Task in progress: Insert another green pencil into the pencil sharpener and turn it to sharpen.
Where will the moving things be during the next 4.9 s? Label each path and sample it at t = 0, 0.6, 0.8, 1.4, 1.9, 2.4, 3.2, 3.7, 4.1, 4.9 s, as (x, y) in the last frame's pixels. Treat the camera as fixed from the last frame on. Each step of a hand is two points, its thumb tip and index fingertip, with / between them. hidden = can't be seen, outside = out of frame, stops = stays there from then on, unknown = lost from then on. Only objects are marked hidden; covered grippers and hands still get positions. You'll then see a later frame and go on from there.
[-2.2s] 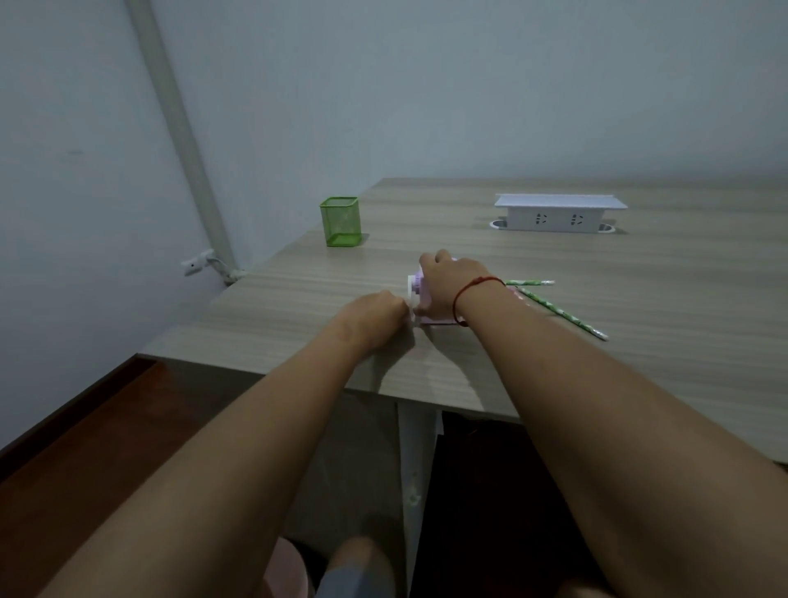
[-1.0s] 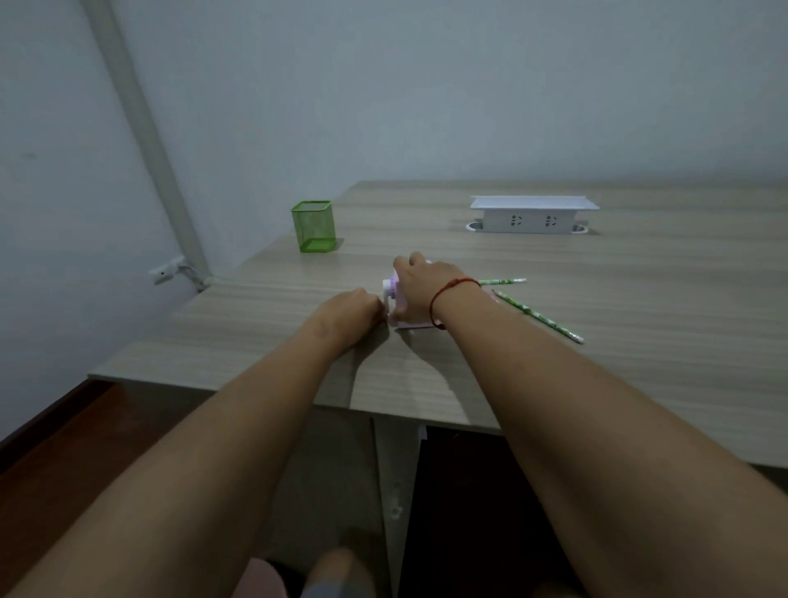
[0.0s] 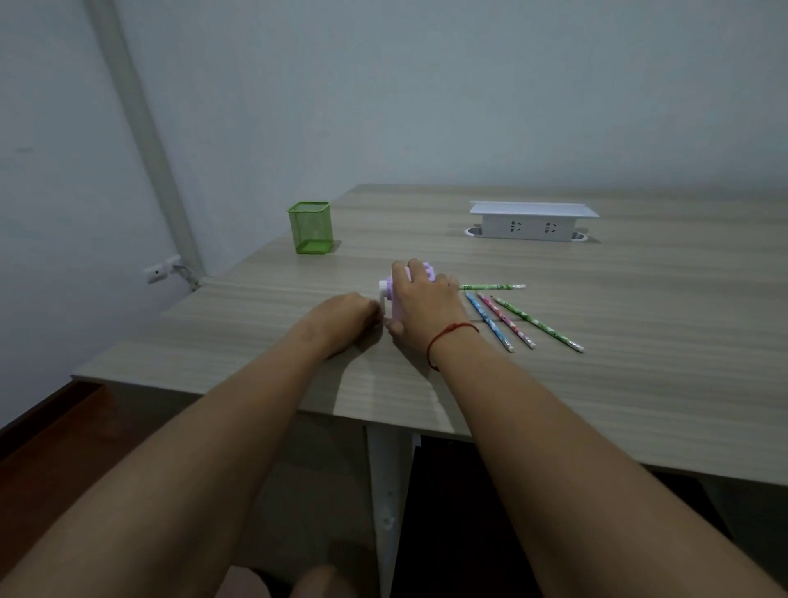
left hand: (375, 318)/(375, 322) (376, 257)/(363, 266) (372, 269)/(371, 277) (376, 313)/(379, 312) (379, 297)/(378, 296) (379, 325)/(375, 327) (379, 296)/(374, 296) (382, 317)/(379, 317) (376, 261)/(369, 265) (387, 301)/(376, 307)
right hand: (391, 316)/(402, 269) (399, 309)/(404, 268) (398, 303)/(403, 267) (393, 309)/(399, 265) (396, 307)/(402, 264) (390, 318)/(399, 272) (397, 312)/(405, 269) (396, 315)/(401, 270) (397, 309)/(401, 262) (399, 300)/(404, 262)

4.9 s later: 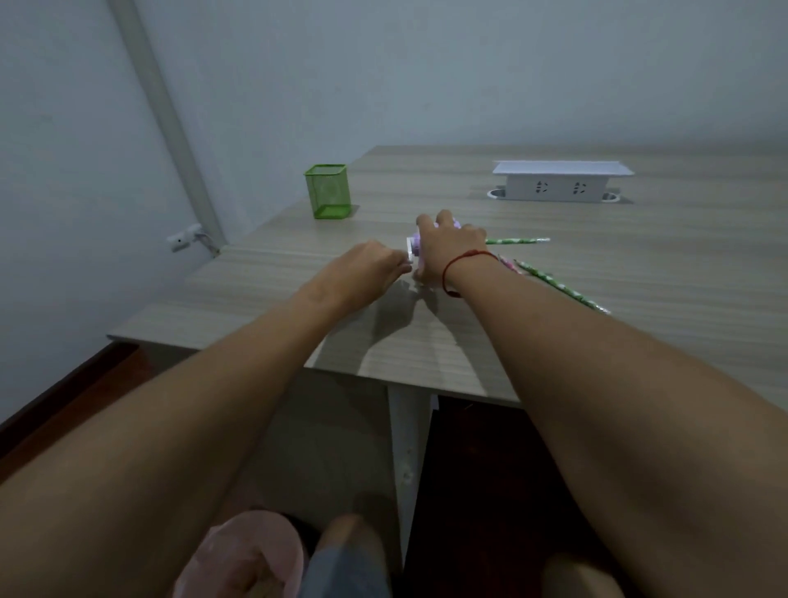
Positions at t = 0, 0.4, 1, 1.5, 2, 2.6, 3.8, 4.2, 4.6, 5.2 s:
purple pencil sharpener: (432, 250) (433, 252) (434, 248) (435, 251) (435, 247) (437, 252) (438, 258) (432, 263) (410, 272) (409, 272)
green patterned pencil: (513, 240) (513, 240) (513, 240) (513, 240) (513, 240) (513, 240) (513, 240) (513, 240) (487, 250) (446, 264)
left hand: (407, 265)/(395, 271) (404, 267)/(400, 270) (406, 228)/(392, 242) (400, 249)/(396, 252) (404, 273)/(402, 280) (406, 221)/(386, 231) (409, 287)/(406, 294) (401, 278)/(394, 284) (376, 287)/(372, 301) (401, 237)/(401, 248)
right hand: (419, 264)/(425, 225) (416, 261)/(421, 225) (420, 258)/(426, 222) (416, 263)/(421, 224) (421, 256)/(426, 224) (424, 263)/(427, 226) (425, 267)/(429, 229) (422, 277)/(423, 212) (452, 249)/(445, 246) (462, 248)/(452, 245)

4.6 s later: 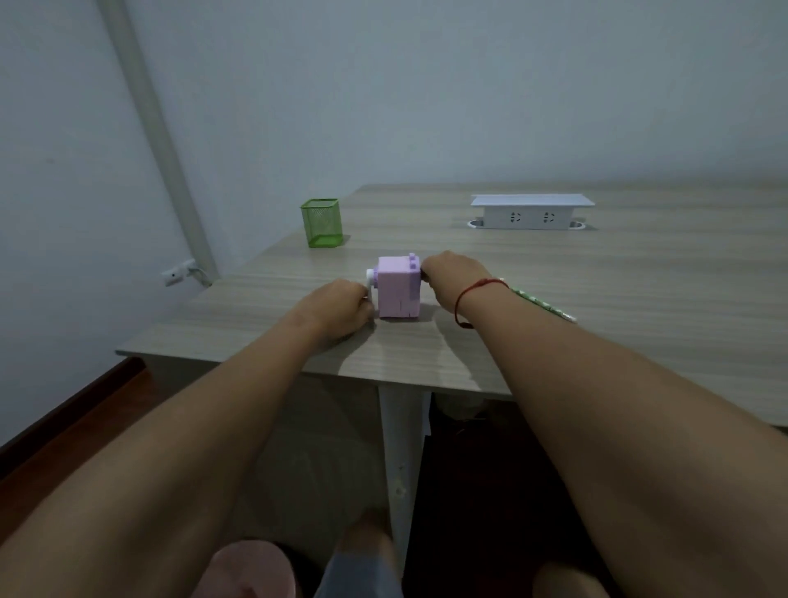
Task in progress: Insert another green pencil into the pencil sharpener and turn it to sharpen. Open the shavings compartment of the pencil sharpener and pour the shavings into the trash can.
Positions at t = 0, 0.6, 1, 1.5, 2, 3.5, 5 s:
purple pencil sharpener: (398, 287) (396, 287) (399, 287) (400, 286) (401, 287) (396, 283) (373, 299)
pink shavings drawer: (405, 307) (405, 307) (405, 307) (405, 307) (405, 307) (423, 301) (98, 455)
green patterned pencil: (467, 268) (429, 279) (495, 281) (497, 275) (482, 283) (556, 288) hidden
left hand: (367, 300)/(363, 314) (388, 255)/(389, 267) (395, 255)/(394, 270) (390, 253)/(396, 262) (388, 254)/(396, 263) (382, 256)/(388, 253) (82, 466)/(76, 451)
right hand: (433, 264)/(428, 263) (442, 264)/(433, 262) (516, 277)/(511, 274) (507, 272)/(509, 271) (499, 275)/(496, 273) (421, 313)/(435, 287) (98, 469)/(125, 441)

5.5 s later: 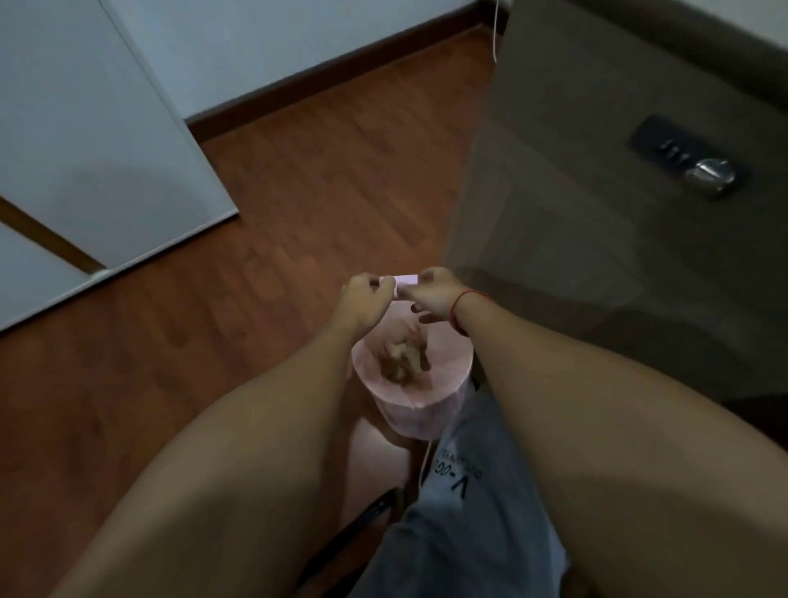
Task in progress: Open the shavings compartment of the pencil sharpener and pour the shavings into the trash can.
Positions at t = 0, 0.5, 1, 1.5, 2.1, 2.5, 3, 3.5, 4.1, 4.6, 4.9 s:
pink shavings drawer: (404, 285) (404, 306) (407, 304) (404, 304) (402, 302) (402, 302) (407, 303) (409, 300) (409, 295) (411, 190) outside
left hand: (391, 280)/(393, 303) (404, 288)/(385, 302) (398, 290)/(400, 298) (397, 287)/(395, 301) (398, 289)/(395, 302) (391, 288)/(392, 304) (400, 281)/(392, 299) (403, 282)/(398, 298) (395, 282)/(400, 296) (398, 186)/(400, 188) outside
right hand: (400, 289)/(414, 281) (409, 303)/(407, 312) (413, 290)/(406, 300) (409, 288)/(405, 304) (409, 287)/(408, 304) (405, 288)/(405, 306) (423, 293)/(415, 299) (417, 289)/(410, 305) (413, 290)/(413, 299) (420, 221)/(430, 173) outside

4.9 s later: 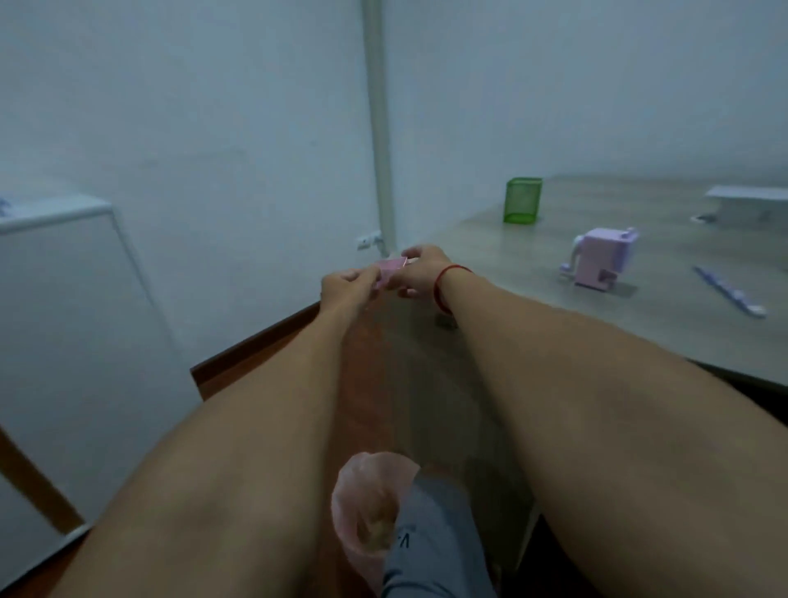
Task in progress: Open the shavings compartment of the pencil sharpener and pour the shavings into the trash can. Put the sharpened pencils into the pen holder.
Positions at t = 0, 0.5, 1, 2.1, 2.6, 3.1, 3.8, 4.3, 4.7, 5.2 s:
purple pencil sharpener: (602, 258) (602, 258) (602, 256) (588, 251) (589, 256) (551, 253) (521, 245) stops
pink shavings drawer: (392, 270) (643, 244) (652, 293) (625, 274) (604, 275) (558, 272) (528, 263) stops
blue patterned pencil: (726, 290) (726, 290) (726, 290) (726, 290) (726, 290) (726, 290) (726, 290) (726, 290) (730, 291) (709, 270)
pink patterned pencil: (734, 291) (734, 291) (734, 291) (734, 291) (734, 291) (734, 291) (734, 291) (734, 291) (742, 293) (754, 287)
left hand: (382, 272)/(385, 284) (638, 232)/(637, 242) (648, 230)/(602, 213) (623, 234)/(588, 221) (606, 222)/(572, 217) (545, 220)/(543, 241) (519, 199)/(497, 195) (715, 245)/(699, 258) (739, 269)/(711, 282) (699, 277)/(684, 266)
right hand: (382, 287)/(399, 263) (645, 269)/(666, 231) (654, 311)/(672, 294) (619, 289)/(649, 266) (591, 281)/(610, 264) (545, 270)/(560, 258) (592, 252)/(619, 236) (760, 274)/(781, 270) (745, 283)/(758, 300) (784, 288)/(781, 287)

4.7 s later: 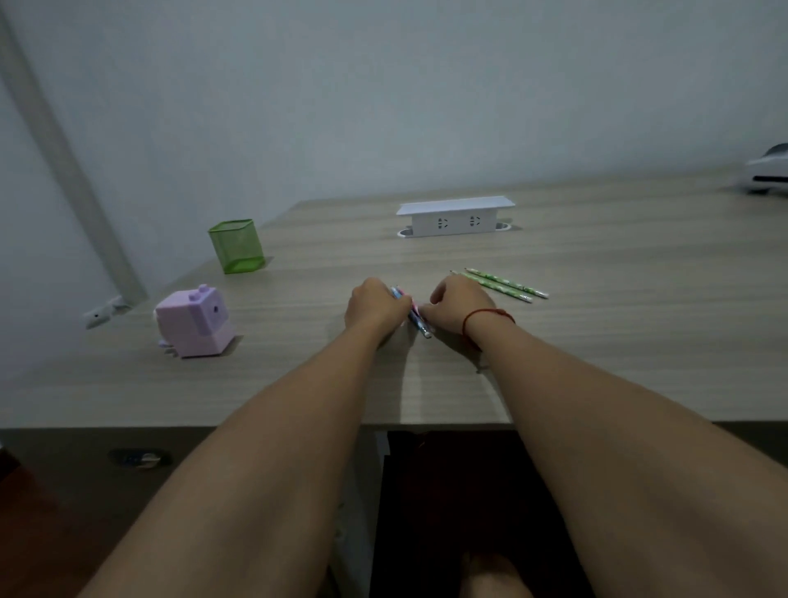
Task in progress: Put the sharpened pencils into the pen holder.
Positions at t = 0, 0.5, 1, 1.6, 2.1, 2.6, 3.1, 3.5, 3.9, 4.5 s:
green patterned pencil: (496, 287) (496, 287) (496, 287) (496, 287) (496, 287) (496, 287) (496, 287) (496, 287) (489, 294) (401, 257)
green patterned pencil: (507, 282) (507, 282) (507, 282) (507, 282) (507, 282) (507, 282) (507, 282) (507, 282) (511, 281) (518, 245)
blue patterned pencil: (411, 313) (394, 297) (305, 243) (181, 178) (205, 217) (208, 224) (211, 230) stops
pink patterned pencil: (419, 313) (426, 304) (374, 231) (240, 185) (238, 213) (242, 223) (247, 234) stops
left hand: (409, 294)/(398, 308) (388, 306)/(376, 297) (301, 235)/(296, 233) (180, 175)/(171, 170) (201, 208)/(198, 210) (221, 182)/(208, 191) (406, 209)/(382, 217) (471, 263)/(446, 266) (478, 277)/(459, 270) (446, 284)/(438, 280)
right hand: (415, 306)/(430, 317) (441, 302)/(442, 300) (371, 247)/(371, 234) (238, 188)/(241, 179) (230, 207)/(235, 205) (257, 188)/(265, 186) (454, 204)/(465, 194) (516, 262)/(526, 254) (515, 279)/(518, 278) (531, 251)/(526, 251)

